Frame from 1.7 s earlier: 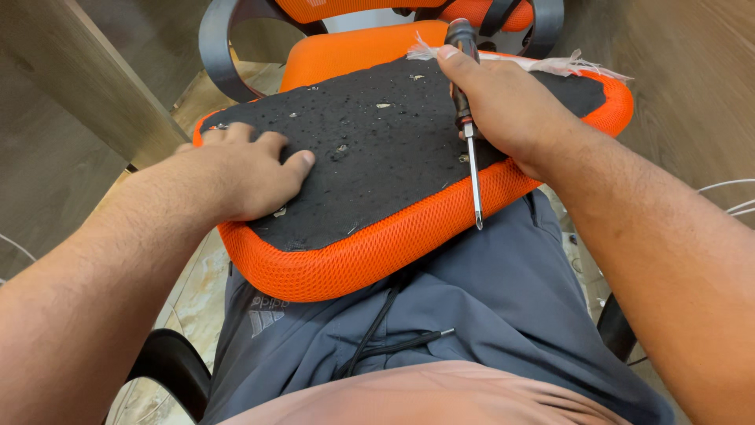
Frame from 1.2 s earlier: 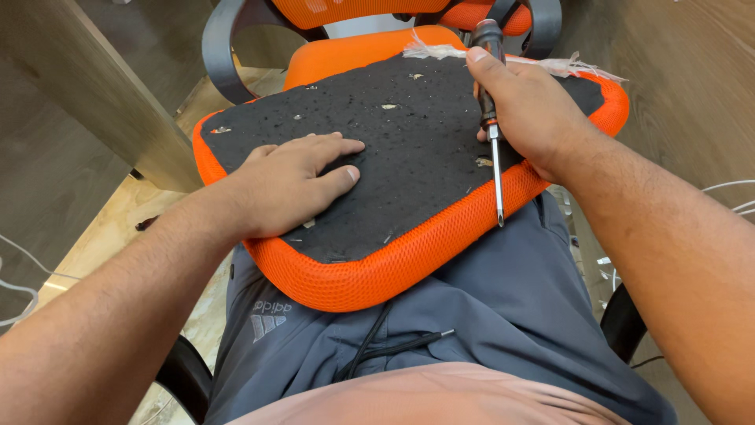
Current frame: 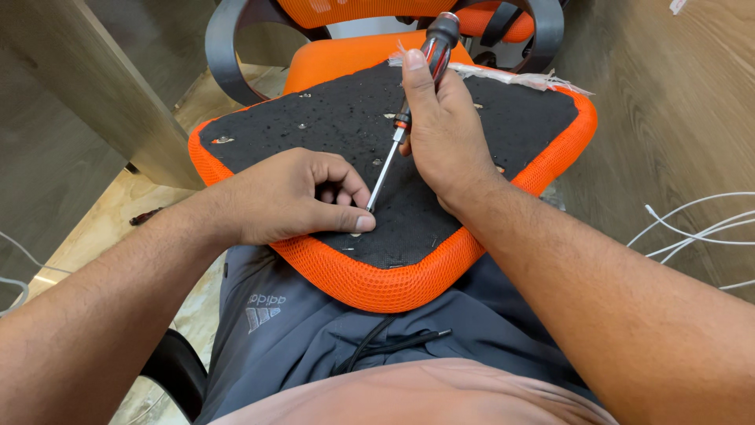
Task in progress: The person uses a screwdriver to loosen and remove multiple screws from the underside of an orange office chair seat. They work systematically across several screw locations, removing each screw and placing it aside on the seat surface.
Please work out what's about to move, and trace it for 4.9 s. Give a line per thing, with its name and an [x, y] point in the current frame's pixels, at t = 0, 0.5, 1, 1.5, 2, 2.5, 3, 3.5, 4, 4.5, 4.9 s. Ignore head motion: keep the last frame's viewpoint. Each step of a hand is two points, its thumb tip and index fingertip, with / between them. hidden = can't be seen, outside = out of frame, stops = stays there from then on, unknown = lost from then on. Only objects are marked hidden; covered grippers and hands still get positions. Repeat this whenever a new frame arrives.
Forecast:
red and black screwdriver: [408, 110] [381, 101] [351, 102] [345, 107] [350, 107] [352, 110] [351, 107] [344, 102] [344, 98] [335, 112] [338, 105]
small metal screw: hidden hidden [348, 227] [347, 232] [349, 232] [349, 235] [350, 234] [351, 234] [352, 229] [358, 239] [352, 230]
left hand: [371, 228]/[360, 217] [353, 221]/[338, 217] [346, 192]/[367, 186] [351, 198]/[363, 199] [352, 198]/[361, 198] [351, 203]/[360, 204] [353, 208]/[356, 207] [355, 205]/[362, 200] [350, 177]/[368, 172] [354, 192]/[366, 194] [352, 183]/[364, 186]
right hand: [416, 56]/[401, 94] [390, 47]/[370, 84] [359, 68]/[332, 116] [355, 99]/[340, 127] [346, 93]/[344, 124] [355, 102]/[340, 129] [345, 106]/[344, 135] [339, 105]/[331, 128] [323, 84]/[336, 126] [325, 97]/[333, 143] [330, 97]/[338, 129]

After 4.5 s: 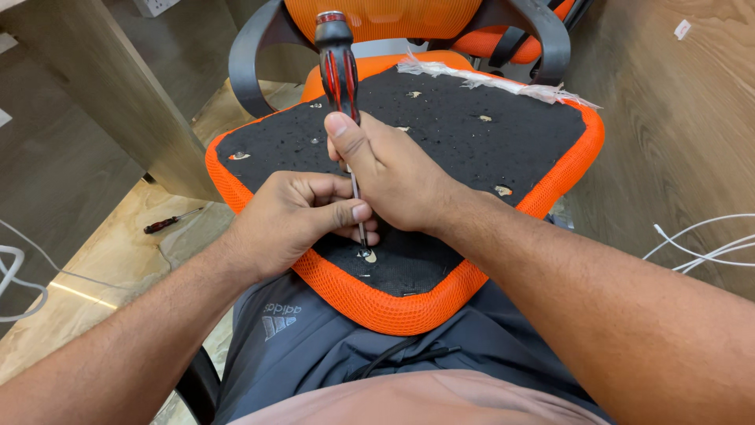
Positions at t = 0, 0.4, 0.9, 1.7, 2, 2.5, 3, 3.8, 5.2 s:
red and black screwdriver: [346, 130] [349, 123] [351, 123] [348, 123] [349, 126] [357, 124] [356, 122] [342, 123] [386, 132]
small metal screw: [366, 253] [359, 243] [361, 243] [360, 241] [361, 242] [361, 246] [359, 242] hidden [359, 237]
left hand: [362, 206]/[374, 209] [361, 197]/[372, 201] [360, 198]/[368, 201] [363, 197]/[363, 197] [364, 195]/[373, 197] [364, 204]/[364, 203] [365, 220]/[371, 200] [373, 235]/[365, 217] [358, 172]/[359, 169]
right hand: [336, 117]/[343, 159] [341, 116]/[348, 146] [338, 113]/[345, 146] [345, 128]/[349, 159] [359, 118]/[334, 150] [369, 128]/[340, 150] [360, 126]/[332, 148] [339, 159]/[343, 173] [379, 129]/[375, 164]

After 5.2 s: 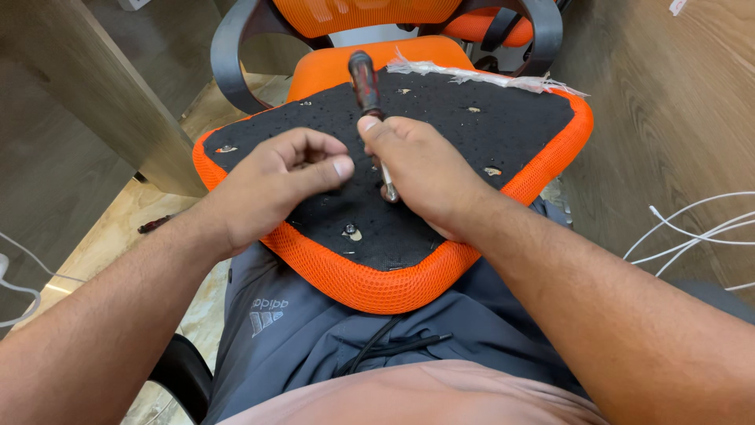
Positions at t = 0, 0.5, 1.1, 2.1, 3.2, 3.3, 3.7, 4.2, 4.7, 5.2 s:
red and black screwdriver: [374, 122] [309, 140] [315, 158] stops
left hand: [346, 163]/[348, 160] [323, 154]/[314, 113] [327, 167]/[325, 128] stops
right hand: [366, 118]/[364, 155] [333, 223]/[343, 215] [349, 237]/[339, 226] [342, 219]/[350, 235] [353, 231]/[341, 227] [357, 233]/[357, 222] [352, 240]/[351, 232] [349, 234]/[338, 218] [347, 238]/[332, 234] [356, 232]/[357, 224]

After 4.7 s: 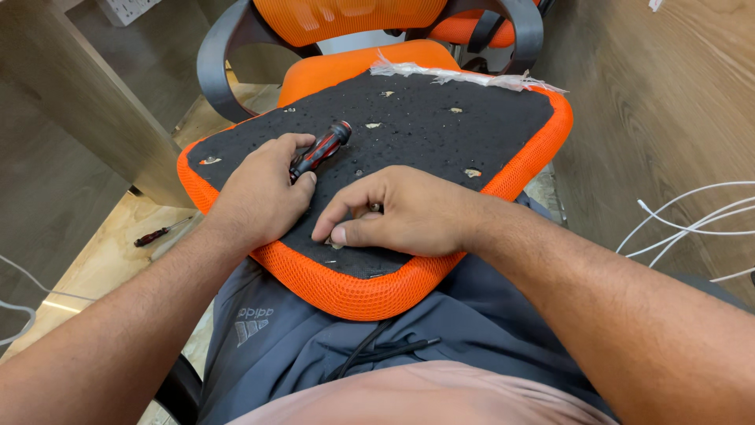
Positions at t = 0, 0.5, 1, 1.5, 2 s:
right hand: [326, 246]/[312, 242] [337, 239]/[339, 231] [335, 228]/[318, 219] [328, 246]/[304, 236] [331, 241]/[336, 222]

